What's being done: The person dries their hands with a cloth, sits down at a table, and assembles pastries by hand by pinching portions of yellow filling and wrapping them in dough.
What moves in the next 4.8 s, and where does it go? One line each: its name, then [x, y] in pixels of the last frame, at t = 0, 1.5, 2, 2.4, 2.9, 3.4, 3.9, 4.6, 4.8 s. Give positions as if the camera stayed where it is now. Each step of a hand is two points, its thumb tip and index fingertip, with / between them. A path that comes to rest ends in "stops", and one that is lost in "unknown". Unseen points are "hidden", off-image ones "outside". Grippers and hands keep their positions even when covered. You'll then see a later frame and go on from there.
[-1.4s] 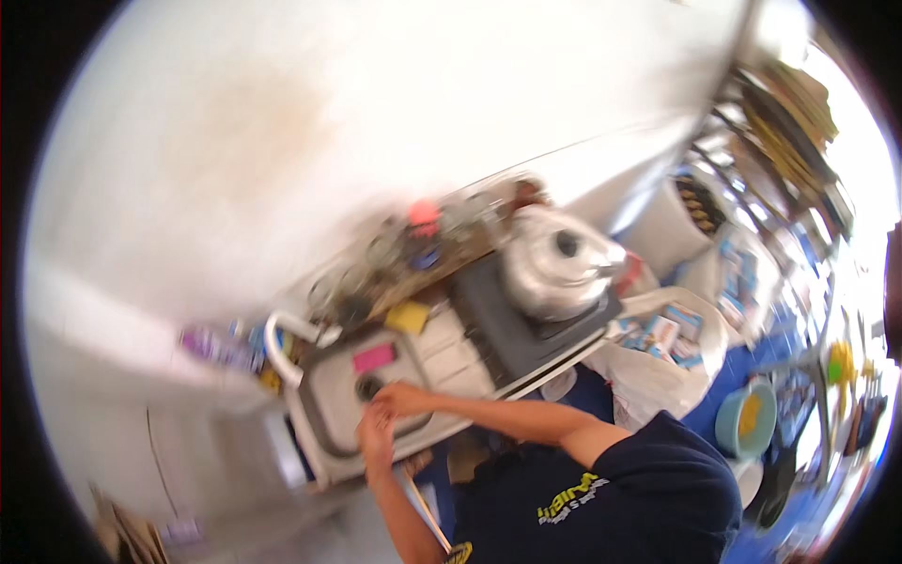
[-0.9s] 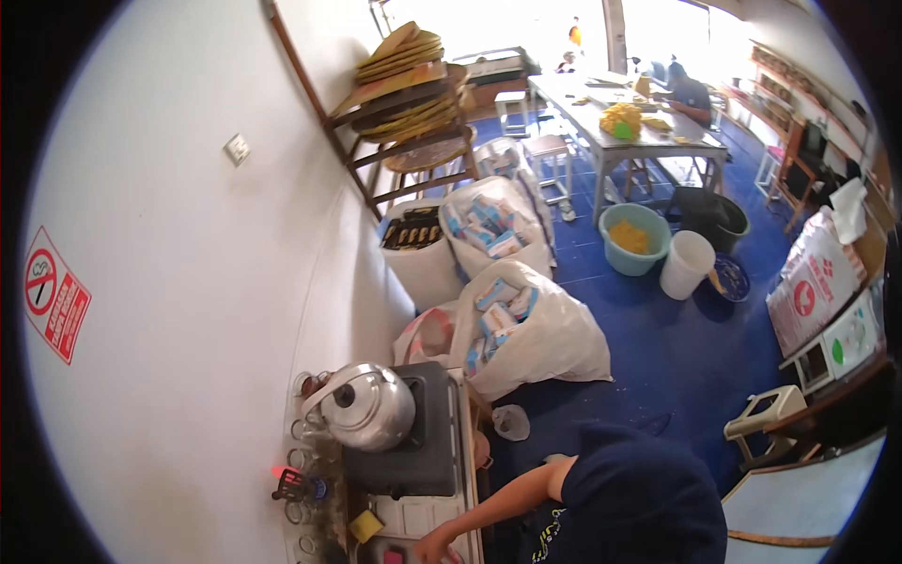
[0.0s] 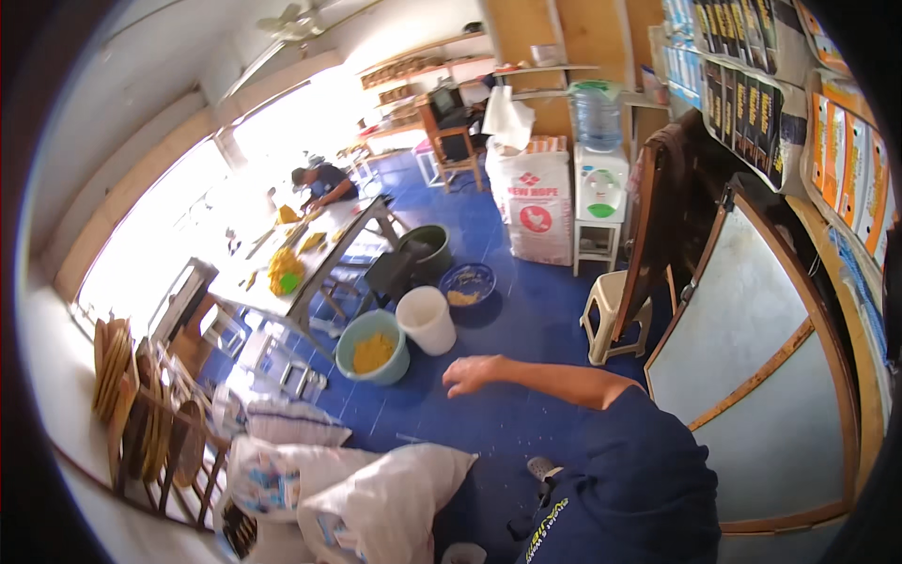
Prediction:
red and white checkered cloth: [660, 149] [442, 265] [414, 257] [404, 255] [389, 249] [384, 248] [410, 257] [414, 247] [420, 251]
left hand: [424, 561]/[418, 561] [450, 257]/[455, 258] [424, 268]/[429, 264] [423, 260]/[421, 260] [398, 266]/[402, 263] [391, 262]/[380, 258] [454, 245]/[440, 235] [414, 274]/[418, 271] [419, 272]/[426, 270]
right hand: [450, 397]/[449, 385] [412, 255]/[405, 251] [436, 263]/[433, 258] [431, 256]/[433, 254] [423, 258]/[420, 251] [435, 275]/[433, 274] [455, 246]/[443, 244] [426, 273]/[423, 267] [424, 287]/[421, 276]

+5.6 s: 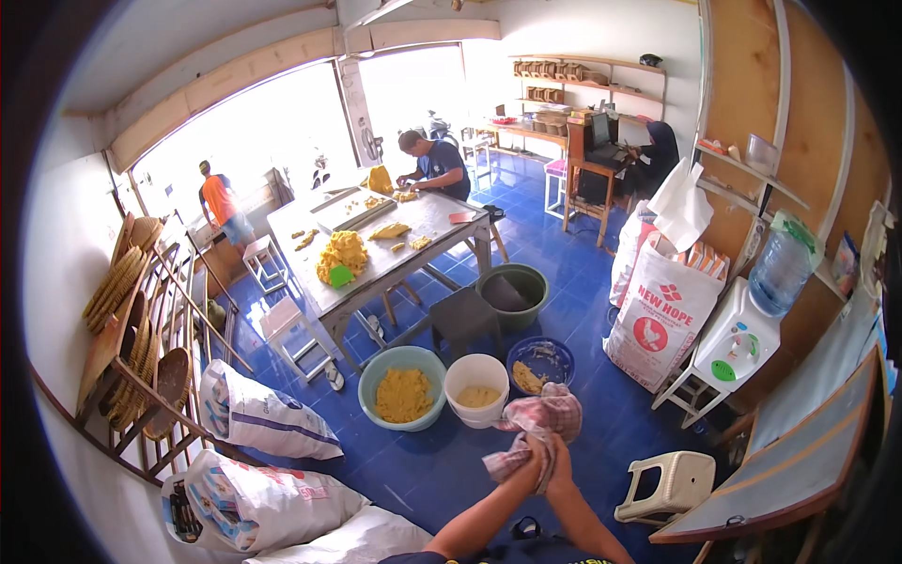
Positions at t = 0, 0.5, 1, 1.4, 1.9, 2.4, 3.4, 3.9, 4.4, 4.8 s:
red and white checkered cloth: [538, 427] [548, 439] [549, 446] [543, 441] [502, 444] [549, 435] [522, 463] [512, 450] [497, 455] [526, 463]
left hand: [537, 425]/[531, 408] [574, 440]/[574, 430] [564, 450]/[563, 445] [553, 412]/[548, 404] [560, 425]/[544, 402] [550, 447]/[546, 416] [518, 440]/[525, 433] [513, 443]/[517, 437] [492, 447]/[493, 432] [511, 438]/[520, 439]
right hand: [550, 428]/[537, 423] [577, 433]/[565, 422] [564, 428]/[548, 426] [553, 429]/[525, 418] [542, 430]/[515, 430] [571, 419]/[562, 407] [532, 439]/[523, 433] [523, 431]/[506, 432] [482, 455]/[485, 435] [515, 447]/[498, 444]

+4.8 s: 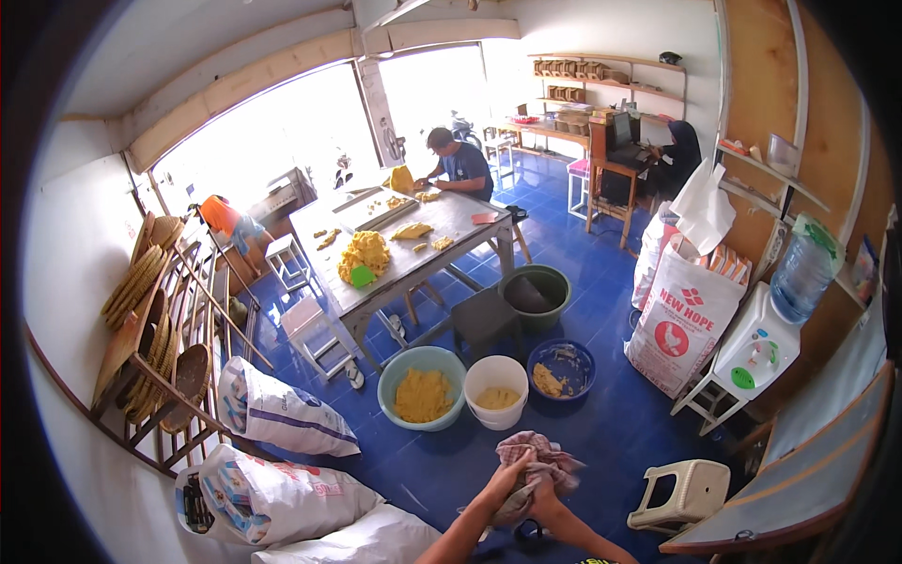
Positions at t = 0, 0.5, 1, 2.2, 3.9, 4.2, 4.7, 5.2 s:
red and white checkered cloth: [534, 470] [504, 444] [507, 458] [547, 451] [563, 447] [552, 470] [567, 461] [564, 483]
left hand: [520, 445]/[530, 446] [495, 427]/[506, 431] [518, 439]/[532, 414] [593, 443]/[577, 415] [531, 432]/[564, 425] [526, 425]/[538, 425] [550, 446]/[558, 451] [569, 454]/[566, 441]
right hand: [524, 454]/[507, 451] [515, 480]/[509, 463] [520, 450]/[511, 438] [572, 433]/[559, 430] [594, 430]/[557, 432] [556, 448]/[533, 446] [562, 448]/[548, 450] [562, 458]/[547, 454]

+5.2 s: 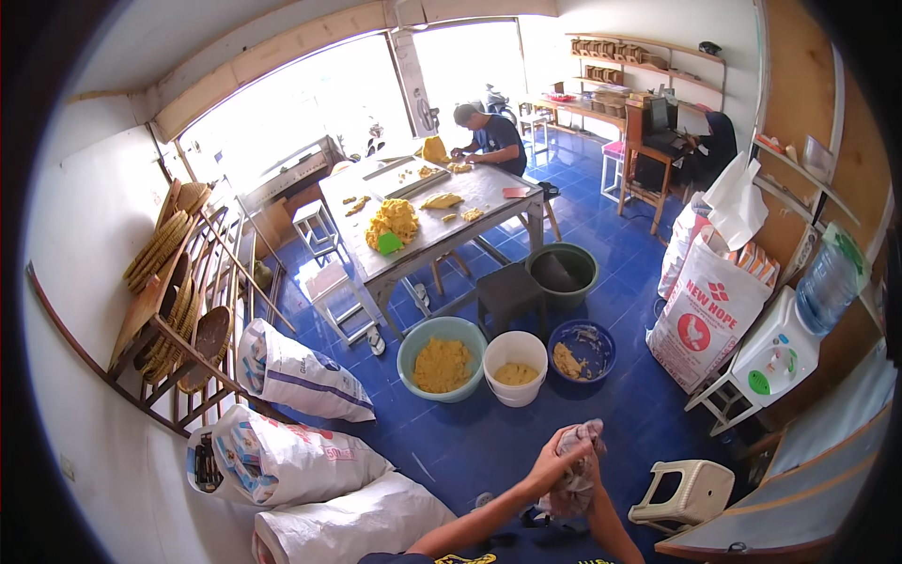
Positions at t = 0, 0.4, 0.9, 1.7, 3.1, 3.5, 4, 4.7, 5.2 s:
red and white checkered cloth: [575, 468] [585, 448] [580, 471] [557, 429] [806, 537] stops
left hand: [585, 439]/[583, 425] [581, 426]/[582, 426] [594, 425]/[608, 434] [561, 408]/[591, 402] [687, 453]/[688, 442] [481, 491]/[473, 490] [412, 544]/[418, 544] [400, 414]/[401, 416] [353, 368]/[355, 372]
right hand: [577, 442]/[563, 436] [578, 441]/[565, 430] [596, 436]/[580, 428] [610, 425]/[578, 412] unknown

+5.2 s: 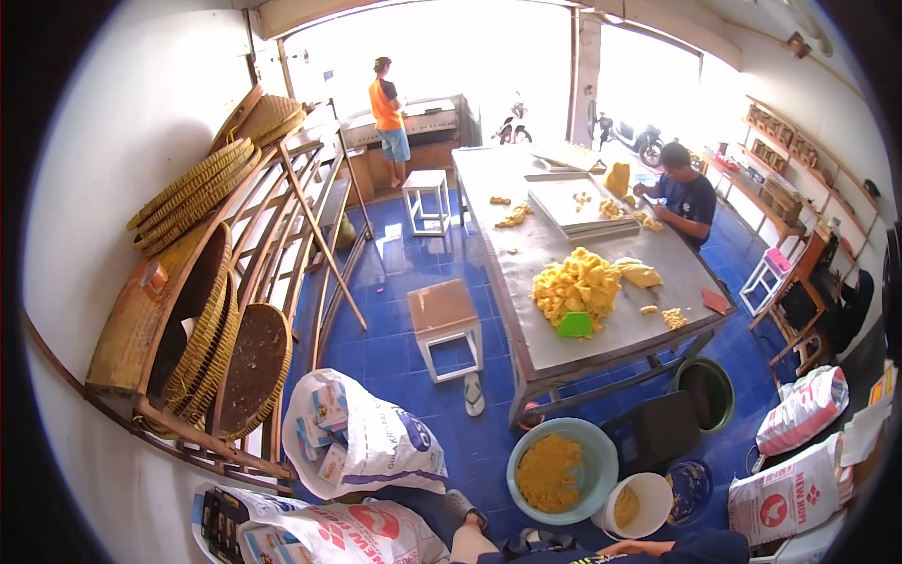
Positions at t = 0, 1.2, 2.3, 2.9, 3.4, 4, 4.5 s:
left hand: [487, 518]/[485, 518] [416, 393]/[417, 400] [407, 311]/[402, 317] [411, 309]/[410, 314] [422, 316]/[420, 317] [424, 330]/[426, 340] [385, 355]/[386, 363]
right hand: outside [510, 371]/[512, 377] [502, 394]/[499, 399] [502, 390]/[501, 395] [531, 359]/[529, 369] [559, 354]/[559, 362] [552, 360]/[552, 368]

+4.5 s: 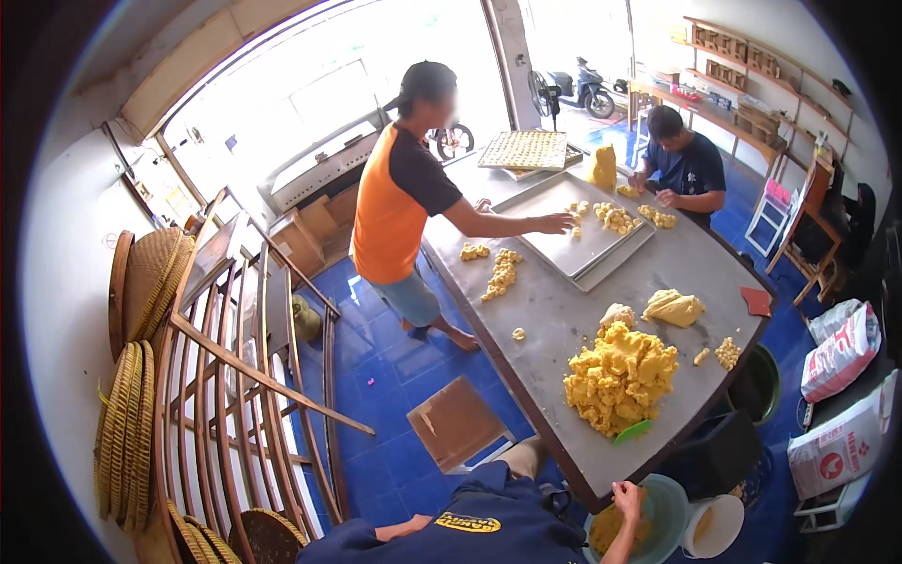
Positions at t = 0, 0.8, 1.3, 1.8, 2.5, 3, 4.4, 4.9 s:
left hand: [419, 527]/[423, 532] [418, 503]/[422, 506] [421, 497]/[424, 499] [425, 499]/[428, 499] [504, 376]/[503, 373] [511, 345]/[510, 327] [517, 345]/[520, 330] [526, 338]/[526, 333]
right hand: [613, 479]/[614, 483] [612, 477]/[614, 480] [611, 474]/[613, 478] [613, 477]/[614, 480] [586, 465]/[587, 470] [570, 433]/[574, 434] [576, 424]/[598, 425] [585, 425]/[607, 422]

